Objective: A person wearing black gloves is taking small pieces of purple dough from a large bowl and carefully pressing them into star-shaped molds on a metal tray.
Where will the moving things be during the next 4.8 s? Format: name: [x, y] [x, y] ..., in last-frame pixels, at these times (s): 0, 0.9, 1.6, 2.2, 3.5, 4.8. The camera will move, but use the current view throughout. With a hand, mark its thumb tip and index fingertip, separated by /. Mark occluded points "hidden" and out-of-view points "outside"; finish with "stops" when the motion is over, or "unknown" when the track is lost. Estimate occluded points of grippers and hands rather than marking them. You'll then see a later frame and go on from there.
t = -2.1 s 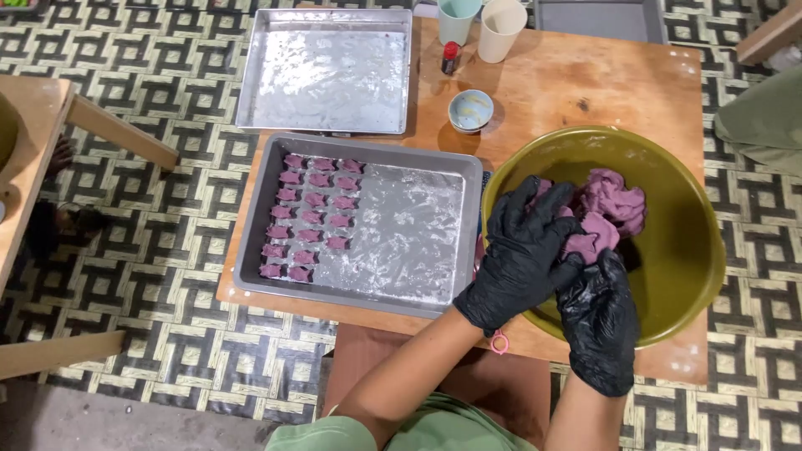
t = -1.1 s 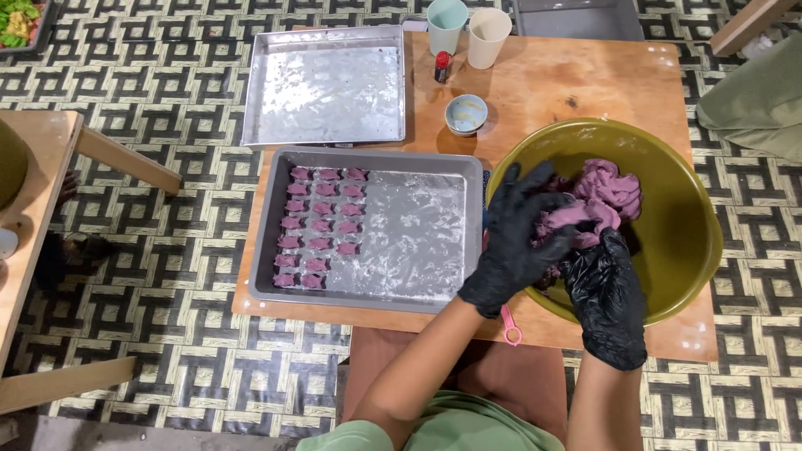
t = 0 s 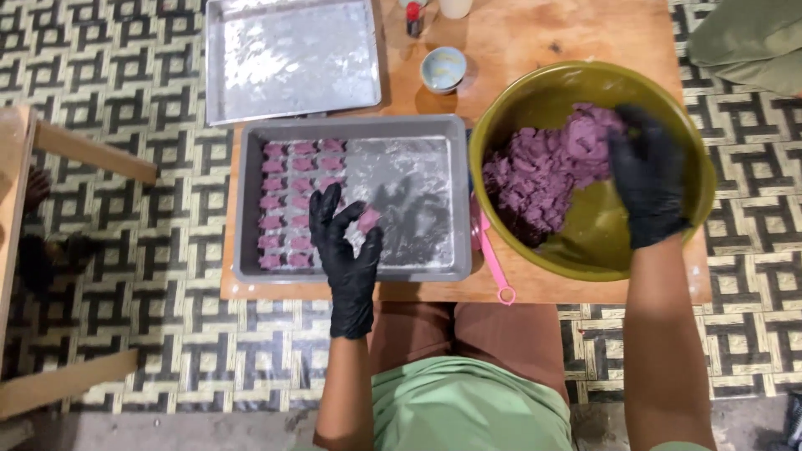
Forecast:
small metal cookie cutter: [368, 220] [319, 244] [316, 230] [324, 227] [328, 226] [322, 240]
star-shaped purple dough cutout: [368, 220] [318, 244] [314, 230] [323, 228] [327, 226] [321, 242]
left hand: [370, 225]/[361, 207] [321, 252]/[317, 232] [284, 251]/[282, 231] [269, 248]/[269, 229] [275, 251]/[271, 230] [315, 249]/[316, 236]
right hand: [613, 133]/[617, 113] [329, 262]/[324, 227] [319, 243]/[314, 223] [331, 236]/[325, 215] [331, 235]/[327, 215] [335, 250]/[329, 237]

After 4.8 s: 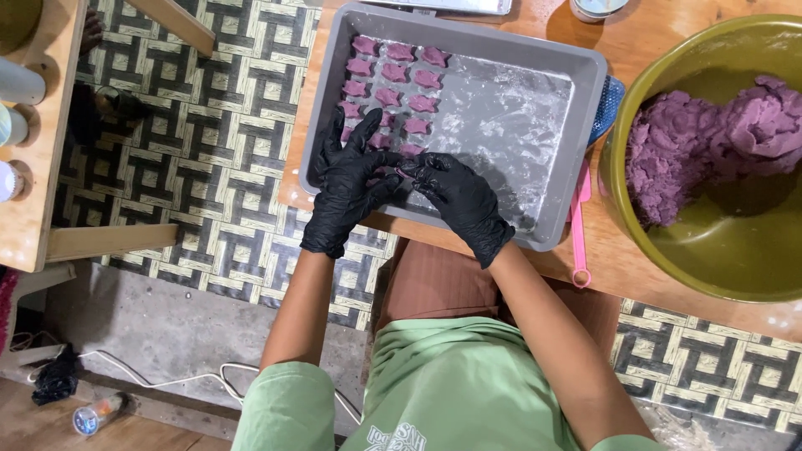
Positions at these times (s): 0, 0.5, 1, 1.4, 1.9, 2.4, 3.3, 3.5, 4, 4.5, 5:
small metal cookie cutter: [407, 168] [403, 171] [404, 175] [402, 173] [402, 173] [400, 171] [408, 168] [438, 148] [444, 134] [512, 190] [531, 155]
left hand: [397, 177]/[402, 162] [397, 180]/[401, 160] [400, 183]/[400, 153] [405, 185]/[400, 147] [403, 185]/[395, 166] [404, 186]/[393, 167] [405, 183]/[398, 157] [404, 185]/[396, 156] [407, 176]/[400, 140] [516, 214]/[517, 178] [531, 166]/[532, 139]
right hand: [418, 184]/[416, 166] [411, 180]/[409, 166] [410, 183]/[409, 171] [408, 184]/[408, 170] [407, 182]/[406, 170] [409, 184]/[408, 168] [407, 176]/[410, 151] [430, 154]/[436, 127] [446, 145]/[457, 118] [514, 204]/[536, 159] [661, 149]/[687, 98]

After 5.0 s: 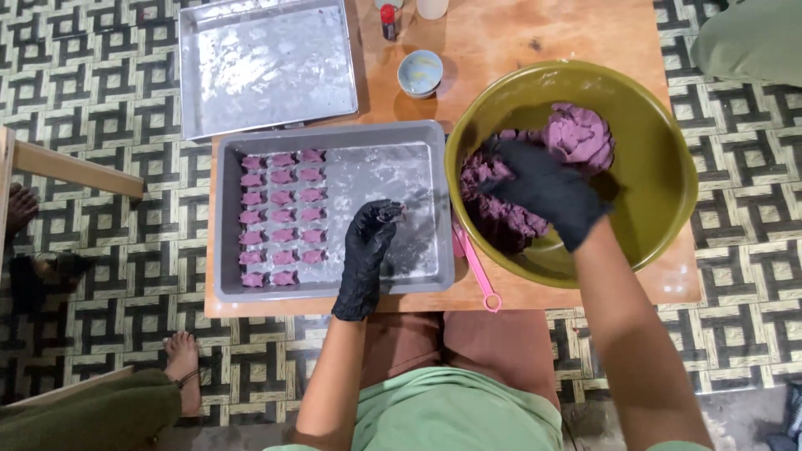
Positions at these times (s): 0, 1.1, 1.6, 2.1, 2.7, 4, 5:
rounded purple dough piece: hidden hidden hidden [502, 129] [576, 114] [567, 142] [553, 132]
left hand: [395, 223]/[389, 203] [404, 225]/[392, 201] [410, 225]/[400, 200] stops
right hand: [477, 186]/[482, 144] [474, 161]/[483, 138] [470, 170]/[474, 149] [506, 124]/[506, 117] [593, 87]/[570, 80] [577, 87]/[564, 117] [558, 91]/[562, 120]

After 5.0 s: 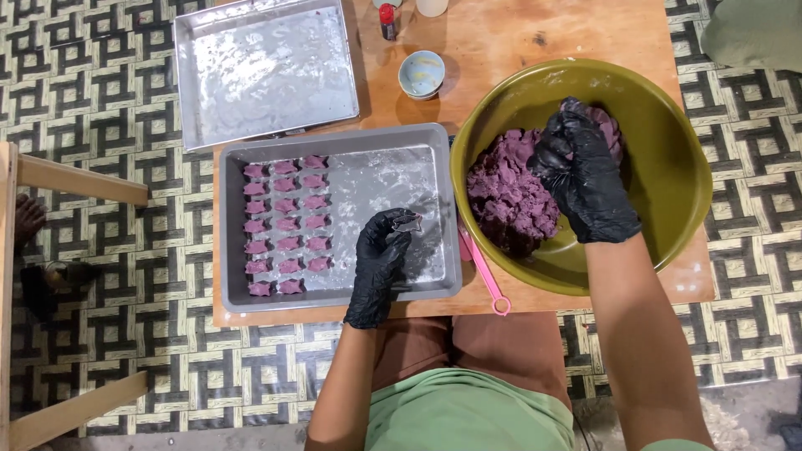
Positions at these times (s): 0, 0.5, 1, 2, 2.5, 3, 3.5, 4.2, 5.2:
rounded purple dough piece: [560, 141] [553, 137] [522, 129] [567, 132] [542, 143] [580, 134] [545, 137] [567, 137] [552, 123]
right hand: [565, 99]/[569, 129] [563, 112]/[532, 108] [534, 128]/[536, 116] [581, 107]/[564, 122] [550, 113]/[537, 121] [605, 98]/[569, 93] [563, 123]/[543, 104] [583, 99]/[562, 120] [547, 103]/[540, 103]

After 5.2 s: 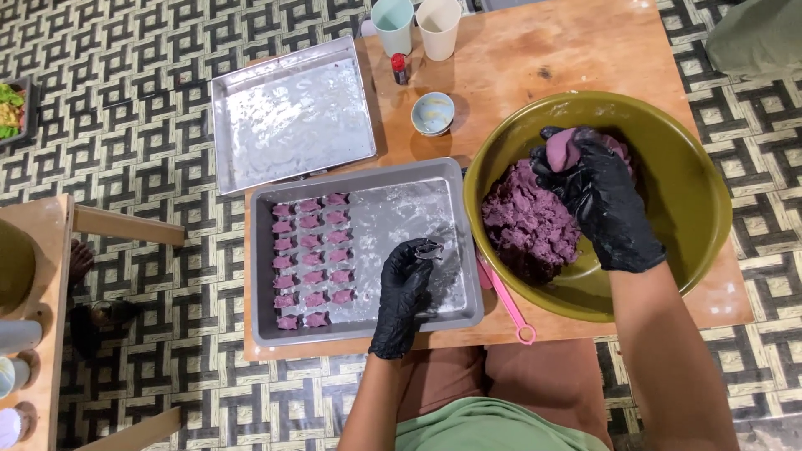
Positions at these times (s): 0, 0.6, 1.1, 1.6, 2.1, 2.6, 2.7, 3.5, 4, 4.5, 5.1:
small metal cookie cutter: [429, 252] [431, 252] [431, 250] [431, 251] [431, 251] [430, 251] [432, 251] [430, 250] [488, 216] [557, 154] [551, 154]
rounded purple dough piece: [564, 148] [566, 147] [563, 144] [565, 144] [568, 146] [564, 154] [564, 155] [563, 149] [545, 153] stops
left hand: [437, 259]/[429, 236] [437, 261]/[429, 237] [438, 262]/[430, 237] [438, 262]/[429, 236] [441, 261]/[431, 237] [438, 262]/[430, 238] [438, 262]/[429, 239] [437, 262]/[428, 238] [496, 228]/[478, 197] [562, 161]/[550, 131] [549, 170]/[537, 136]
right hand: [557, 130]/[551, 130] [545, 140]/[557, 135] [560, 133]/[566, 132] [567, 137]/[573, 138] [551, 145]/[553, 144] [554, 142]/[566, 140] [558, 142]/[568, 141] [576, 128]/[570, 129] [573, 122]/[549, 129] [587, 114]/[550, 128] [574, 121]/[537, 133]

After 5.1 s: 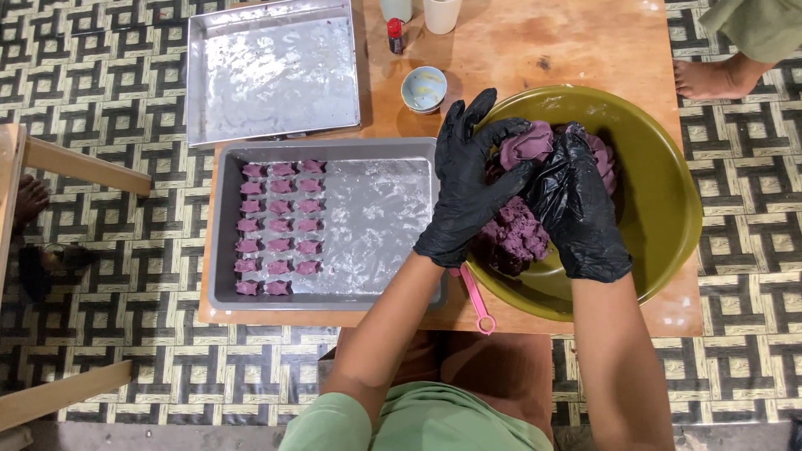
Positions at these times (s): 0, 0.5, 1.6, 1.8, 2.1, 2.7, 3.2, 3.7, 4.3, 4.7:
left hand: [527, 163]/[520, 124] [536, 164]/[510, 112] [528, 149]/[504, 104] [527, 149]/[510, 111] [523, 154]/[517, 128] [530, 158]/[511, 124] [539, 162]/[515, 117] [525, 151]/[517, 133] [535, 156]/[500, 91] [543, 166]/[513, 108]
right hand: [560, 113]/[522, 122] [561, 123]/[520, 128] [559, 134]/[519, 135] [559, 134]/[520, 134] [558, 135]/[520, 134] [556, 142]/[521, 138] [553, 142]/[521, 138] [552, 140]/[525, 136] [562, 149]/[541, 143] [555, 140]/[538, 138]

